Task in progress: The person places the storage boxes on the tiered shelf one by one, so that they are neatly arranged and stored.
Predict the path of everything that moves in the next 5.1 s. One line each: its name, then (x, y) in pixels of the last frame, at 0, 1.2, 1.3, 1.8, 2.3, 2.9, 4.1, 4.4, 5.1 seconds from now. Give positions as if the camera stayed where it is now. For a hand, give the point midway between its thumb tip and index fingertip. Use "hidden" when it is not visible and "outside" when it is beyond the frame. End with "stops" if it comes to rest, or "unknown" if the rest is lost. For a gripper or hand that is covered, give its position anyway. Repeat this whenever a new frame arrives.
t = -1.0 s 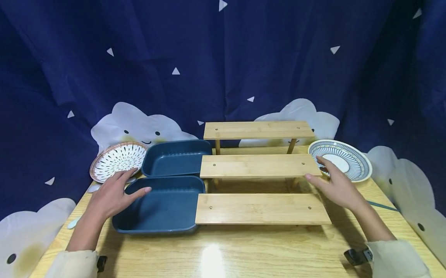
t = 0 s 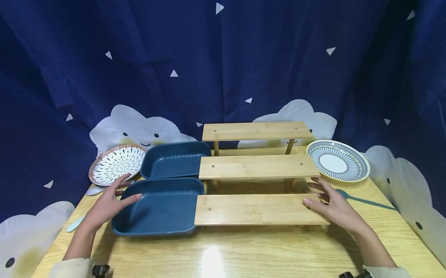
dark teal plastic storage box: (158, 206) (158, 207) (158, 207) (154, 204) (141, 194) (153, 164) (215, 134) (222, 131) (236, 127)
left hand: (137, 183) (130, 195) (131, 195) (122, 186) (106, 180) (114, 157) (178, 122) (184, 117) (194, 120)
right hand: (310, 186) (317, 200) stops

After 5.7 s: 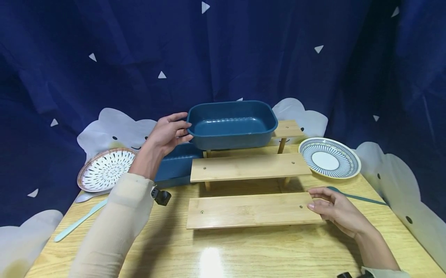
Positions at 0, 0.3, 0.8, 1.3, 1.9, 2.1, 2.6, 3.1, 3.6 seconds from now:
dark teal plastic storage box: (232, 124) (235, 122) (240, 119) stops
left hand: (189, 118) (193, 116) (199, 116) (200, 115) (197, 118) (193, 121) (170, 133) (150, 148) (139, 158)

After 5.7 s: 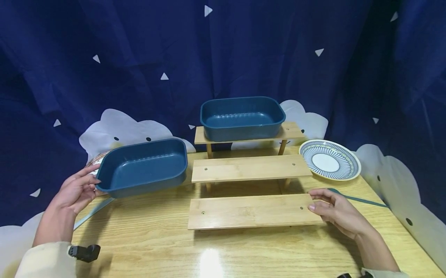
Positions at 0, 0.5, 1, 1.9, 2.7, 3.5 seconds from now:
dark teal plastic storage box: (142, 167) (144, 166) (159, 171) (195, 171) (228, 170) (245, 169)
left hand: (103, 172) (101, 172) (115, 172) (149, 166) (178, 165) (195, 164)

